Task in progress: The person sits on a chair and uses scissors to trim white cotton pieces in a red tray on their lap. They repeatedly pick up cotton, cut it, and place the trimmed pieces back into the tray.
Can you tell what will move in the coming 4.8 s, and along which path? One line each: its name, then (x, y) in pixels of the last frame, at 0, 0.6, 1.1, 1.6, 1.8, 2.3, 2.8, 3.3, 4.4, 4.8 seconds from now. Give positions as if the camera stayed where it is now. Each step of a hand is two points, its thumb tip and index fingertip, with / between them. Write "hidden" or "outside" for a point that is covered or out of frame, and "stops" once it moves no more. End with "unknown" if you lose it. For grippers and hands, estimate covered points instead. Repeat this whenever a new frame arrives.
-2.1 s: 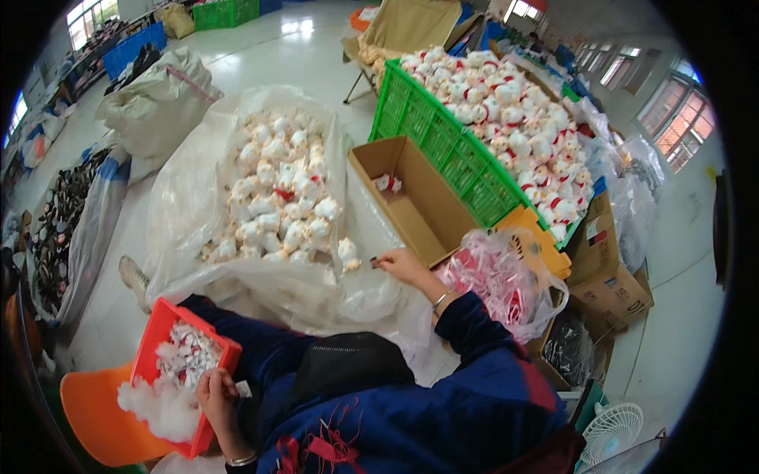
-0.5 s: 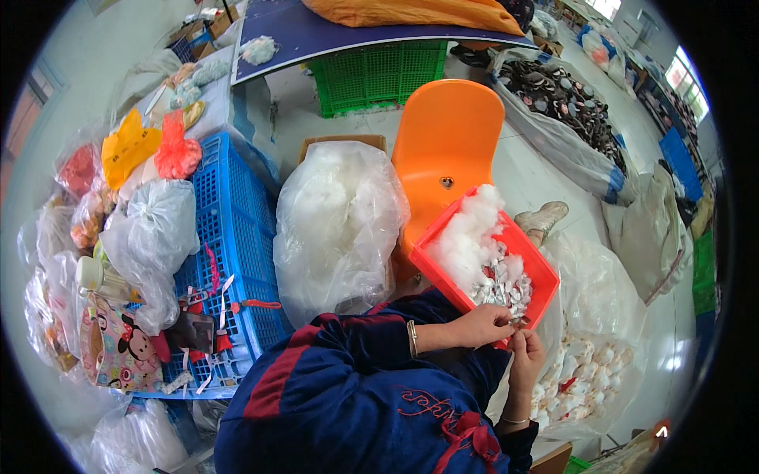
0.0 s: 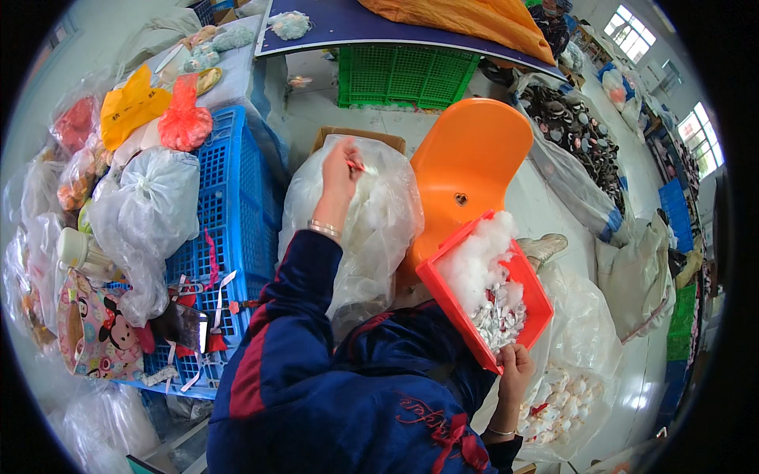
red blister pack: (353, 165) (431, 266) (482, 286) (509, 319) (511, 319) (421, 289) (364, 331) (369, 343) hidden hidden
left hand: (348, 137)/(353, 147) (445, 244)/(447, 248) (482, 276)/(487, 280) (507, 298)/(505, 313) (507, 305)/(504, 316) (422, 295)/(411, 302) (359, 344)/(354, 341) (356, 352)/(353, 352) (374, 301)/(381, 298) (396, 316)/(394, 313)
right hand: (506, 345)/(501, 351) (485, 353)/(481, 357) (480, 348)/(476, 347) (505, 337)/(496, 339) (505, 339)/(496, 344) (412, 343)/(418, 331) (419, 356)/(415, 350) (392, 368)/(390, 352) (368, 371)/(369, 362) (379, 366)/(378, 358)

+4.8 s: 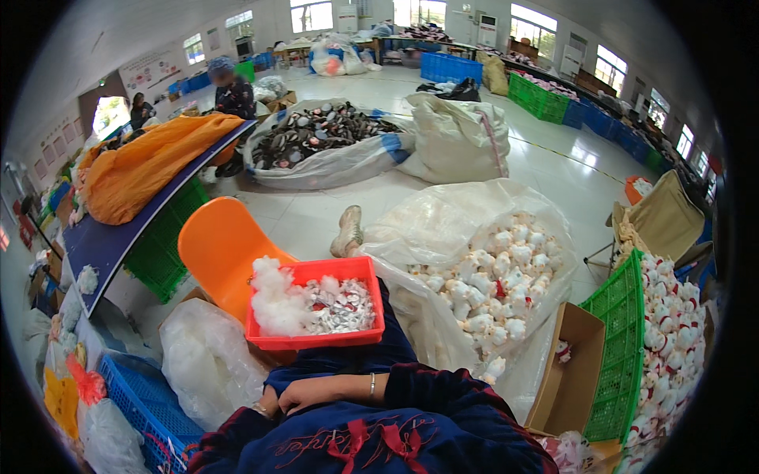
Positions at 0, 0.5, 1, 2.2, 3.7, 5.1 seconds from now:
left hand: (302, 383)/(303, 382) (289, 419)/(279, 418) (306, 376)/(309, 372) (313, 379)/(322, 370) (317, 381)/(324, 374) (352, 380)/(364, 371)
right hand: (290, 419)/(289, 416) (461, 456)/(457, 456) outside outside outside (467, 433)/(463, 428)

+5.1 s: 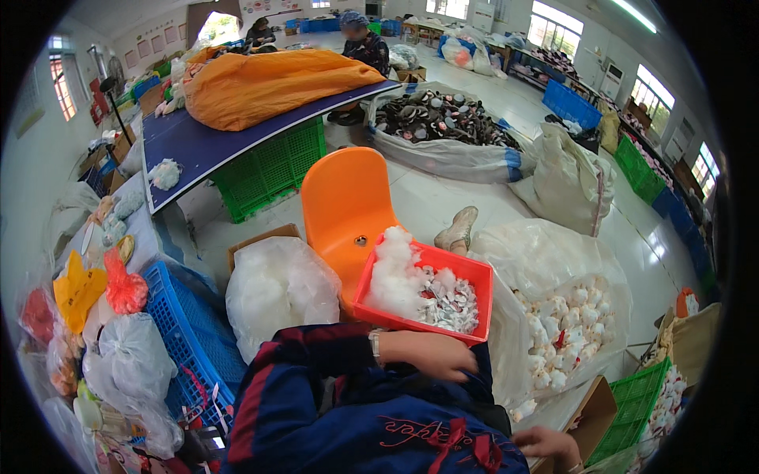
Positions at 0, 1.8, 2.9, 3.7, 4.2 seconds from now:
metal scissors: hidden (442, 307) (450, 322) (477, 292) (484, 296)
small white fabric piece: hidden hidden (424, 317) (449, 305) (453, 304)
left hand: (461, 381)/(469, 374) (421, 313)/(417, 309) (426, 320)/(428, 318) (440, 305)/(443, 306) (449, 305)/(451, 304)
right hand: (512, 455)/(508, 450) (455, 324)/(457, 315) (447, 340)/(455, 337) (461, 299)/(455, 302) (459, 306)/(461, 302)

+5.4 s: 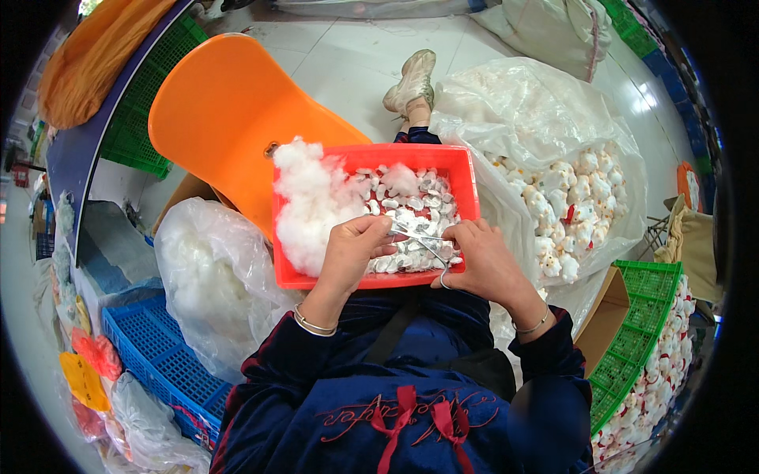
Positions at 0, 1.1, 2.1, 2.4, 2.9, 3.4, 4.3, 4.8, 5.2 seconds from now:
metal scissors: (429, 248) (423, 255) (430, 281) (441, 274) (440, 260) (441, 251) (429, 250) (435, 248) (429, 249)
small white fabric piece: (393, 228) (391, 227) (392, 263) (389, 246) (385, 218) (403, 227) (398, 218) stops
left hand: (383, 218)/(391, 222) (385, 222)/(386, 224) (389, 258)/(383, 259) (350, 230)/(350, 226) (384, 218)/(380, 236) (399, 226)/(403, 228) (390, 209)/(397, 213) stops
right hand: (443, 265)/(447, 239) (427, 300)/(443, 276) (445, 315)/(453, 300) (454, 310)/(464, 297) (452, 294)/(466, 275) (461, 282)/(469, 258) (441, 291)/(454, 277) stops

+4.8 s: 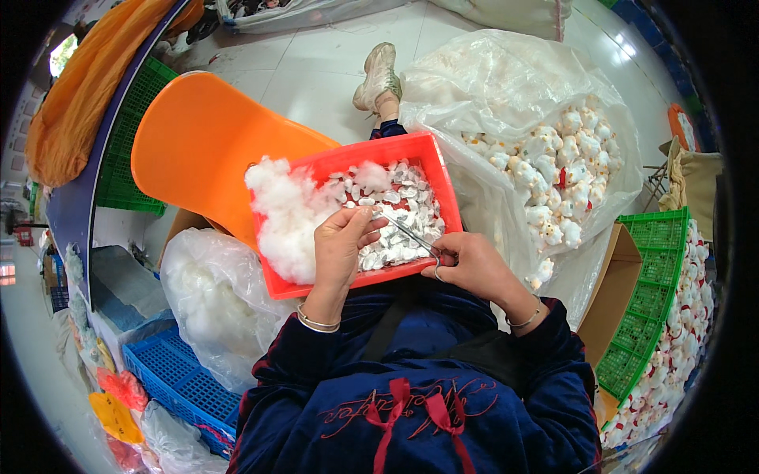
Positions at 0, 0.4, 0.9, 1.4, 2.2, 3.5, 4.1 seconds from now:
metal scissors: (415, 238) (409, 240) (391, 239) (390, 241) (398, 257) (410, 265) (416, 267)
small white fabric piece: (376, 212) (374, 213) (357, 216) (352, 214) (366, 240) hidden hidden
left hand: (363, 208)/(371, 209) (366, 209)/(374, 208) (349, 209)/(362, 209) (347, 212)/(349, 213) (364, 239)/(361, 242) (363, 249)/(371, 247) (325, 220)/(328, 218)
right hand: (427, 276)/(441, 261) (427, 277)/(443, 263) (407, 278)/(418, 260) (397, 286)/(410, 263) (422, 294)/(428, 277) (424, 302)/(429, 289) (432, 306)/(437, 291)

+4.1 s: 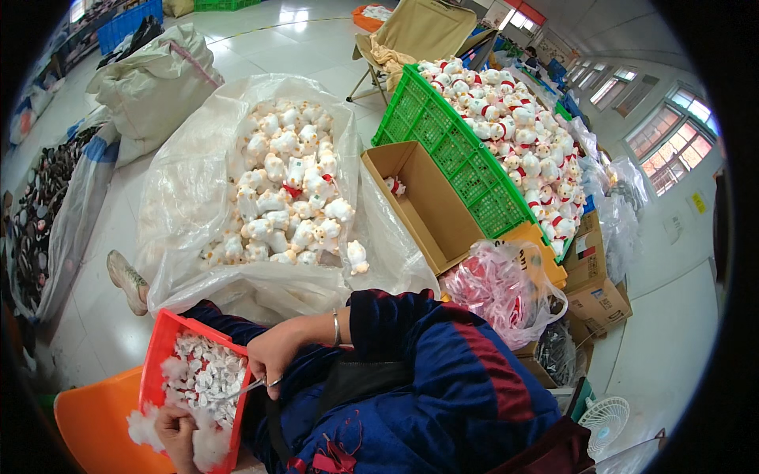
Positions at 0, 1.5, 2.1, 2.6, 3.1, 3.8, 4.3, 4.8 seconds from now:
red plastic tray: (197, 389) (197, 389) (197, 380) (181, 383) (184, 384) (198, 406) (215, 402) (216, 402)
metal scissors: (243, 390) hidden hidden hidden hidden hidden (186, 368) (160, 321)
left hand: (186, 416)/(185, 414) (210, 389)/(211, 382) (216, 397)/(221, 394) (195, 411)/(202, 414) (199, 395)/(194, 388) (215, 426)/(212, 419) (259, 410)/(252, 402) (147, 447)/(143, 437)
right hand: (280, 397)/(276, 383) (484, 183)/(480, 187) (506, 185)/(500, 186) (489, 191)/(484, 205) (384, 216)/(389, 222) (213, 413)/(210, 399) (209, 382)/(207, 373) (176, 341)/(170, 322)

